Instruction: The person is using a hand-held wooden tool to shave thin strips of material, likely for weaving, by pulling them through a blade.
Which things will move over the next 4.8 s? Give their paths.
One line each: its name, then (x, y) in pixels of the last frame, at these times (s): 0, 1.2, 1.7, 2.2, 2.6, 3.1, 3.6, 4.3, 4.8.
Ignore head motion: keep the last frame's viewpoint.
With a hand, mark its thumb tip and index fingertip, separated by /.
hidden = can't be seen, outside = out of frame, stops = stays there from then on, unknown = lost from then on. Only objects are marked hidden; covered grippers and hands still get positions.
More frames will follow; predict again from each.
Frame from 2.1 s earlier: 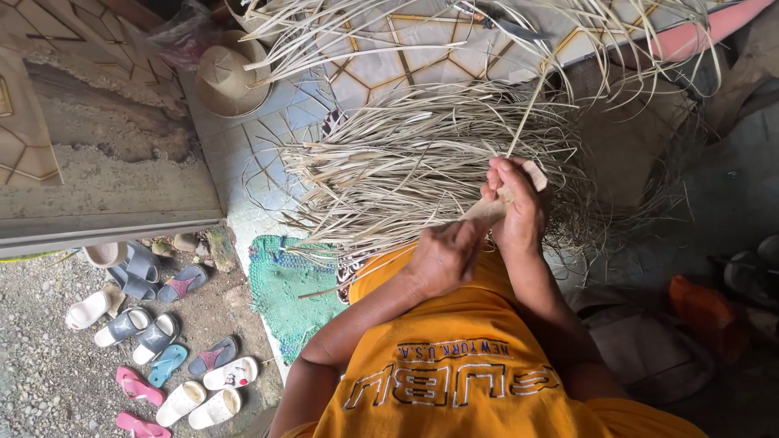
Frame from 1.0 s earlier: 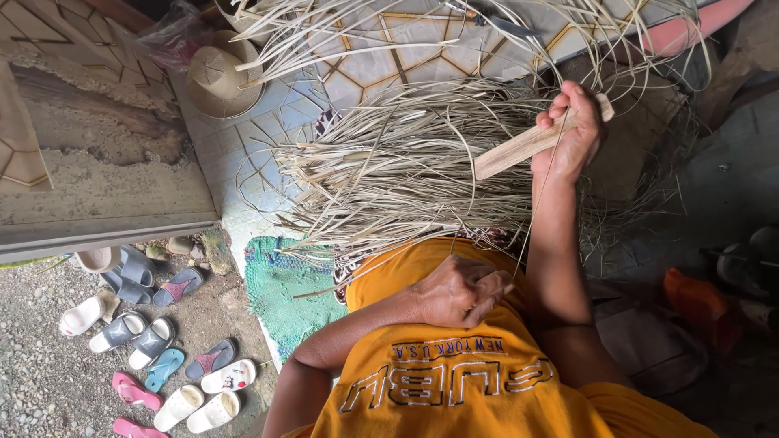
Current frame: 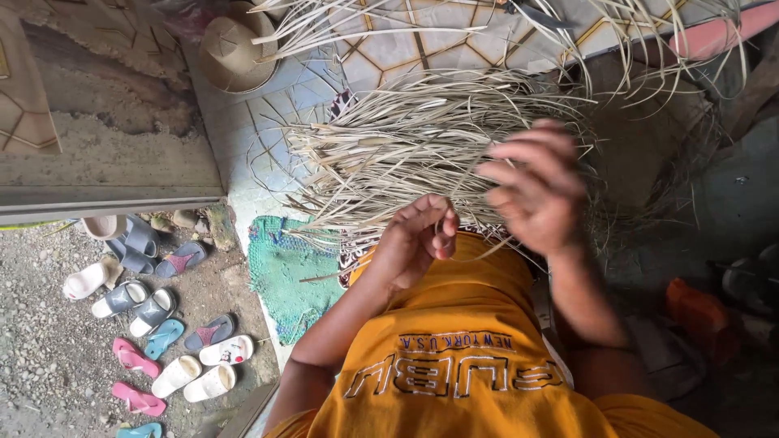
flat wooden scraping tool: hidden (509, 227) (658, 183) (522, 226) (566, 202) (512, 226) (443, 186) (470, 180) (440, 169)
thin dried leaf strip: (469, 219) (469, 226) (421, 276) (545, 165) hidden hidden hidden hidden hidden
small bunch of dried leaf strips: hidden hidden hidden hidden hidden (307, 176) (411, 162) (448, 145) (464, 124)
left hand: (439, 207)/(445, 214) (460, 248)/(464, 234) (287, 281)/(298, 292) (270, 208)/(282, 211) (303, 219)/(310, 213) (282, 219)/(281, 214) (379, 198)/(392, 206) (396, 197)/(406, 206) (407, 195)/(403, 217)
right hand: (501, 184)/(490, 173) (481, 205)/(483, 210) (672, 153)/(645, 150) (538, 180)/(525, 153) (582, 161)/(577, 149) (525, 176)/(520, 201) (436, 179)/(410, 151) (446, 167)/(426, 148) (408, 155)/(432, 175)

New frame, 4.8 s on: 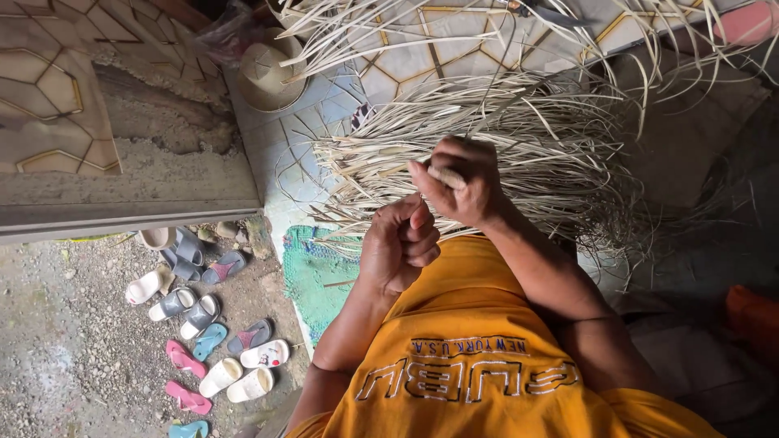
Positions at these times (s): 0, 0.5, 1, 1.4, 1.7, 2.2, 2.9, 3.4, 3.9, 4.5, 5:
flat wooden scraping tool: (447, 178) (543, 110) (640, 119) (629, 139) (617, 161) (498, 189) (594, 149) (636, 149) (537, 162) (602, 149) (739, 130)
small bunch of dried leaf strips: (469, 134) (471, 155) (447, 166) (537, 152) (479, 144) (469, 180) (479, 188) (467, 146) (589, 135) (556, 172) (571, 184)
left hand: (414, 204)/(411, 225) (400, 234)/(393, 250) (233, 240)/(223, 260) (362, 189)/(373, 192) (446, 175)/(444, 178) (459, 195)/(451, 198) (351, 262)/(350, 270) (147, 221)/(159, 187) (508, 182)/(505, 179) (494, 227)/(502, 229) (420, 257)/(422, 263)
right hand: (415, 165)/(440, 184) (540, 67)/(531, 84) (659, 68)/(651, 77) unknown

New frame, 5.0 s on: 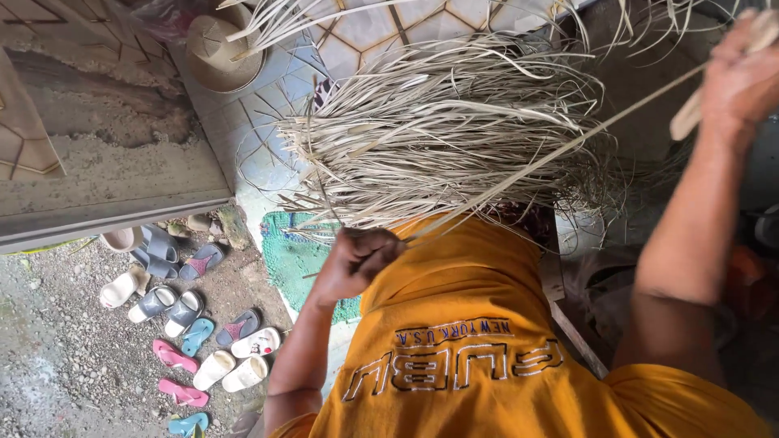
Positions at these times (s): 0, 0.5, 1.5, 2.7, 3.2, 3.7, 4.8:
flat wooden scraping tool: (721, 83) (662, 99) (501, 145) (424, 172) (530, 97) (627, 119) (617, 70)
small bunch of dried leaf strips: (554, 155) (506, 121) (462, 169) (445, 85) (395, 178) (84, 136) (406, 163)
left hand: (400, 249)/(404, 256) (373, 218)/(383, 221) (436, 205)/(437, 211) (387, 189)/(401, 187) (291, 266)/(309, 248) (107, 250)/(136, 260) (259, 252)/(261, 249)

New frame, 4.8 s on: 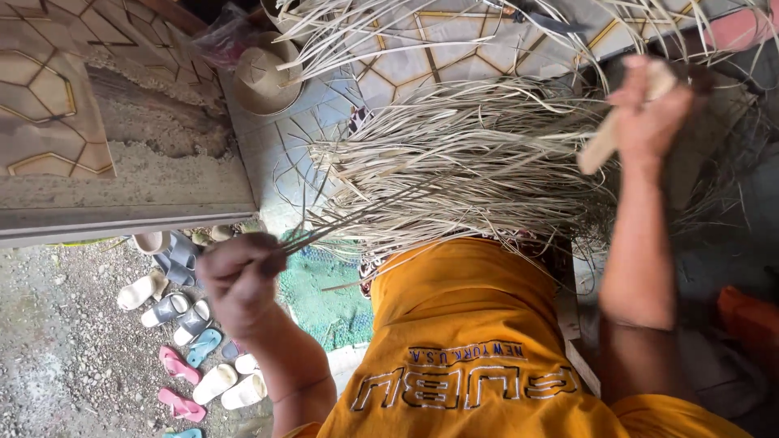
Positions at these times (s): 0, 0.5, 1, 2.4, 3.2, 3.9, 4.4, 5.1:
flat wooden scraping tool: (623, 118) (473, 212) (536, 148) (673, 154) (435, 171) (441, 135) (446, 137) (393, 123)
small bunch of dried leaf strips: (420, 189) (442, 177) (422, 164) (565, 18) hidden hidden hidden hidden
small bunch of dried leaf strips: hidden hidden hidden hidden (396, 154) (419, 169) (379, 110) (394, 67)
left hand: (279, 259)/(282, 256) (422, 207)/(425, 200) (305, 195)/(313, 205) (298, 137)/(304, 137) (407, 178)/(401, 177) (413, 213)/(406, 226) (350, 162)/(358, 176) (360, 143)/(357, 157)
right hand: (634, 62)/(629, 58) (448, 175)/(432, 176) (511, 99)/(523, 110) (650, 80)/(635, 66) (401, 149)/(426, 164) (423, 89)/(428, 115) (443, 102)/(427, 100) (367, 112)/(392, 129)

